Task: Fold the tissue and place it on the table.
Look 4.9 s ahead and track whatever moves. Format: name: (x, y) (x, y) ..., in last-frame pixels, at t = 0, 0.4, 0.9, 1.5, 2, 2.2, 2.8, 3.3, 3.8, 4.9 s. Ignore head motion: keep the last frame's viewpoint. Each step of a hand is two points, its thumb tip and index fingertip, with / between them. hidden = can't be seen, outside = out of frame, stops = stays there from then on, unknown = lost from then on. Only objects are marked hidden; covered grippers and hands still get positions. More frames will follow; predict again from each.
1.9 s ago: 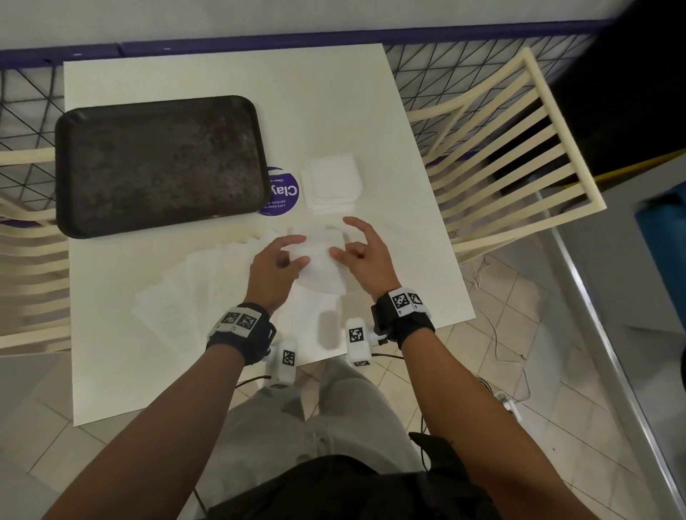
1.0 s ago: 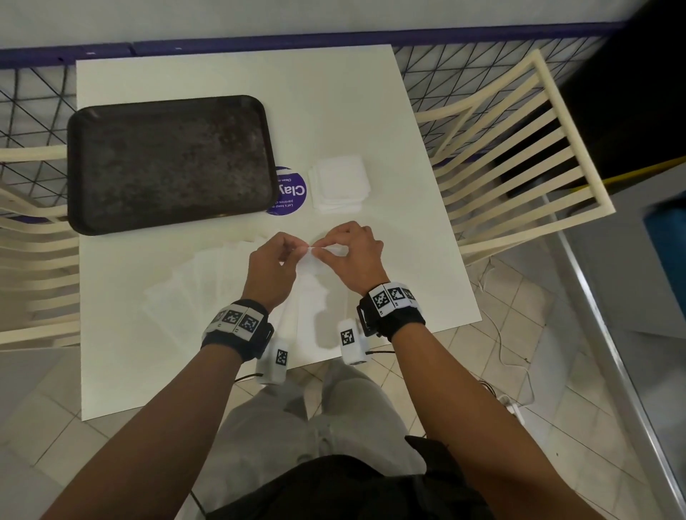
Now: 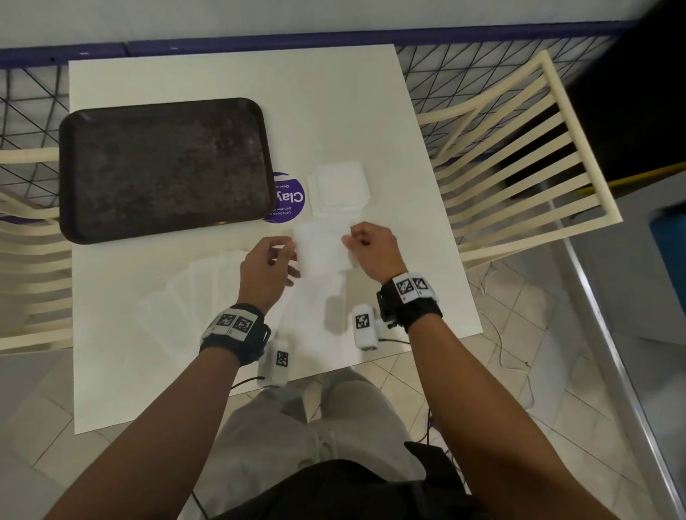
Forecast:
white paper tissue: (323, 249) (341, 180) (341, 186) stops
white paper tissue: (320, 327) (320, 327) (320, 327) (320, 314) (330, 277) (333, 273) (316, 270) (314, 267) (316, 266) (316, 285)
left hand: (288, 244)/(288, 242) (288, 267)/(294, 268) (286, 267)/(292, 267) (295, 300)/(296, 298) (319, 277)/(303, 273) (316, 272)/(304, 248) (296, 254)/(283, 237) (294, 261)/(294, 259) stops
right hand: (346, 238)/(348, 237) (362, 172)/(365, 171) (360, 191)/(363, 184) (331, 299)/(338, 300) (341, 272)/(353, 256) (345, 263)/(354, 246) (332, 261)/(348, 246) (328, 255)/(337, 253) (334, 258)/(337, 252) (325, 256)/(325, 248)

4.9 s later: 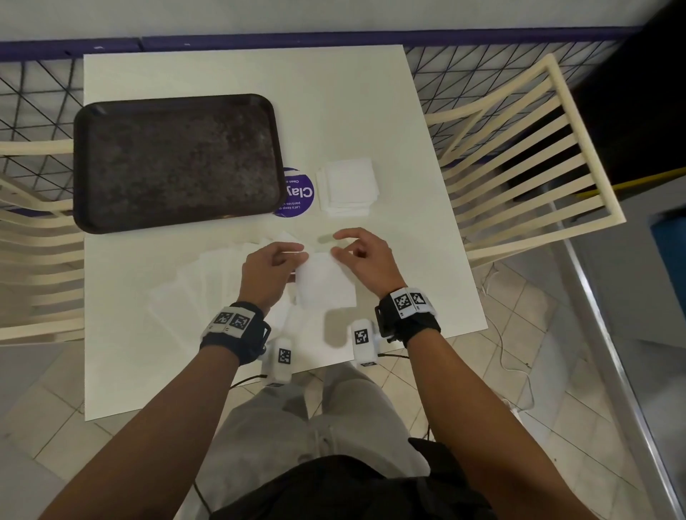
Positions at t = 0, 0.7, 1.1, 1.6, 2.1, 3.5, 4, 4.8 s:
white paper tissue: (325, 279) (315, 278) (318, 261) (350, 180) stops
left hand: (303, 254)/(301, 248) (290, 248)/(294, 251) (290, 234)/(291, 235) (279, 241)/(283, 245) (259, 242)/(267, 243) (256, 284)/(241, 280) (243, 275)/(239, 276) (238, 274)/(238, 279)
right hand: (336, 249)/(337, 241) (339, 251)/(338, 251) (340, 257)/(340, 256) (373, 173)/(373, 172) (365, 194)/(363, 186) (299, 290)/(302, 297) (288, 298)/(290, 305) (305, 281)/(312, 286)

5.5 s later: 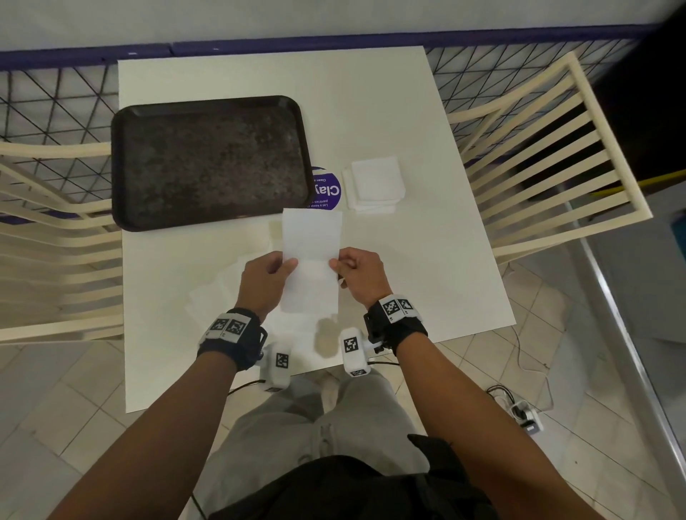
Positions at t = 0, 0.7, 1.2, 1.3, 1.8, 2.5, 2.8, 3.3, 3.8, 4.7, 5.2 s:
white paper tissue: (311, 261) (304, 287) (306, 285) (307, 283) (319, 271) (377, 179) stops
white paper tissue: hidden hidden hidden hidden hidden (299, 287) (299, 287) (299, 287) (296, 284) (302, 279) (300, 269)
left hand: (292, 260)/(291, 273) (290, 257)/(290, 254) (297, 256)/(297, 257) (295, 255)/(296, 258) (302, 242)/(306, 242) (298, 238)/(305, 241) (289, 244)/(296, 245) (270, 282)/(267, 273) (270, 279)/(261, 273) (285, 261)/(285, 253) (277, 252)/(282, 253)
right hand: (333, 263)/(332, 263) (337, 267)/(321, 266) (308, 256)/(308, 256) (311, 257)/(311, 256) (338, 244)/(340, 243) (399, 168)/(399, 167) (399, 180)/(398, 170) (318, 272)/(323, 275) (313, 279)/(318, 279) (310, 261)/(311, 253) (302, 255)/(305, 248)

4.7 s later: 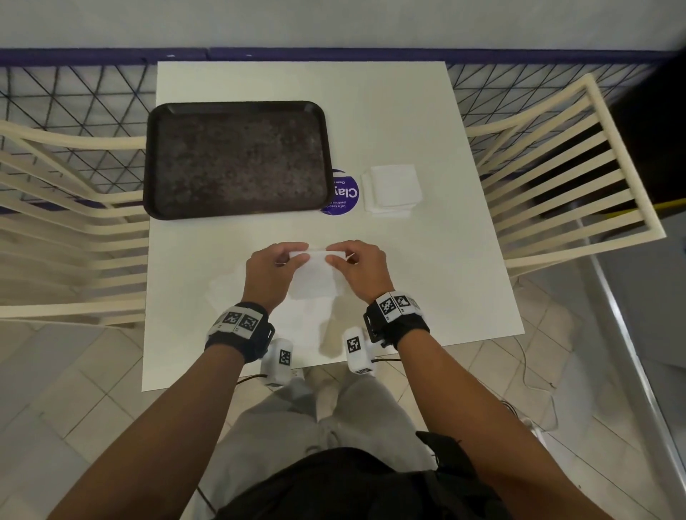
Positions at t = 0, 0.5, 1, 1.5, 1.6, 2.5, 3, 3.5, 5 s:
white paper tissue: (318, 273) (318, 263) (319, 269) (333, 257) (334, 255) (395, 184) stops
white paper tissue: hidden hidden hidden hidden hidden (315, 290) (315, 290) (309, 294) (322, 261)
left hand: (304, 254)/(305, 247) (297, 246)/(302, 247) (300, 244)/(304, 243) (313, 233)/(317, 232) (315, 230)/(318, 229) (292, 254)/(292, 253) (292, 277)/(282, 271) (286, 283)/(281, 283) (309, 247)/(311, 240)
right hand: (328, 256)/(329, 249) (321, 250)/(324, 243) (334, 244)/(333, 243) (347, 240)/(352, 241) (349, 247)/(352, 248) (409, 183)/(417, 174) (359, 255)/(356, 254) (324, 284)/(333, 289) (333, 250)/(338, 225)

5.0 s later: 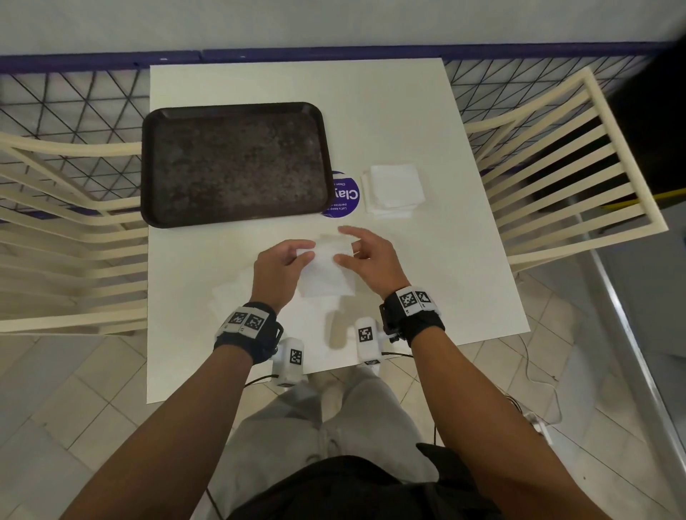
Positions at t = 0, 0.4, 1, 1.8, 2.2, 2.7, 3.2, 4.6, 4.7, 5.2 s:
white paper tissue: (326, 266) (323, 268) (322, 264) (332, 258) (386, 194) (397, 186) stops
white paper tissue: hidden hidden hidden hidden (315, 303) (315, 303) (315, 303) (326, 268) (327, 270) (328, 279)
left hand: (312, 253)/(314, 246) (308, 252)/(309, 245) (310, 246)/(313, 245) (309, 230)/(315, 230) (313, 239)/(317, 241) (301, 250)/(308, 250) (283, 277)/(286, 272) (312, 269)/(298, 249) (311, 268)/(297, 242) (312, 264)/(309, 255)
right hand: (337, 255)/(342, 229) (336, 253)/(336, 247) (320, 244)/(325, 245) (351, 255)/(353, 251) (405, 192)/(406, 187) (413, 182)/(419, 175) (355, 272)/(351, 279) (348, 268)/(354, 266) (346, 265)/(357, 251) (341, 265)/(341, 254)

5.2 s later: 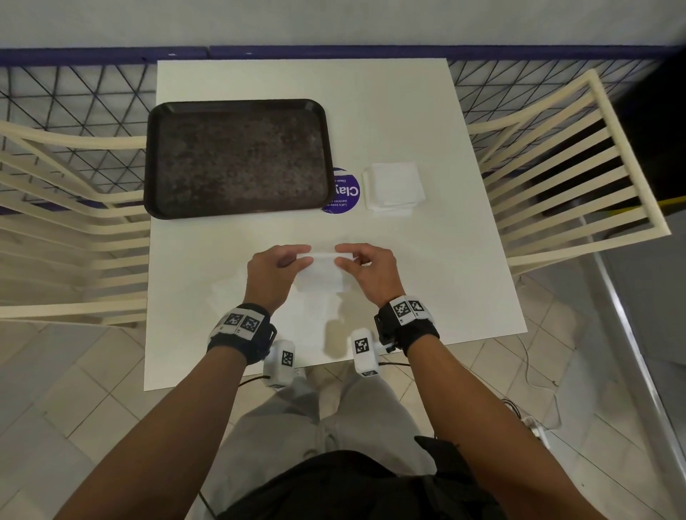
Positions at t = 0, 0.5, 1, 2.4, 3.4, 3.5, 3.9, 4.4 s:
white paper tissue: (325, 272) (319, 269) (319, 267) (396, 180) stops
left hand: (309, 257)/(306, 248) (304, 252)/(306, 254) (297, 243)/(304, 247) (295, 235)/(301, 239) (277, 286)/(271, 286) (280, 291)/(273, 289) (279, 288)/(273, 282) (274, 274)/(274, 276)
right hand: (338, 259)/(339, 249) (327, 254)/(328, 245) (337, 243)/(338, 243) (412, 177)/(418, 176) (316, 289)/(325, 294) (310, 293)/(323, 295) (318, 295)/(321, 294) (325, 288)/(322, 288)

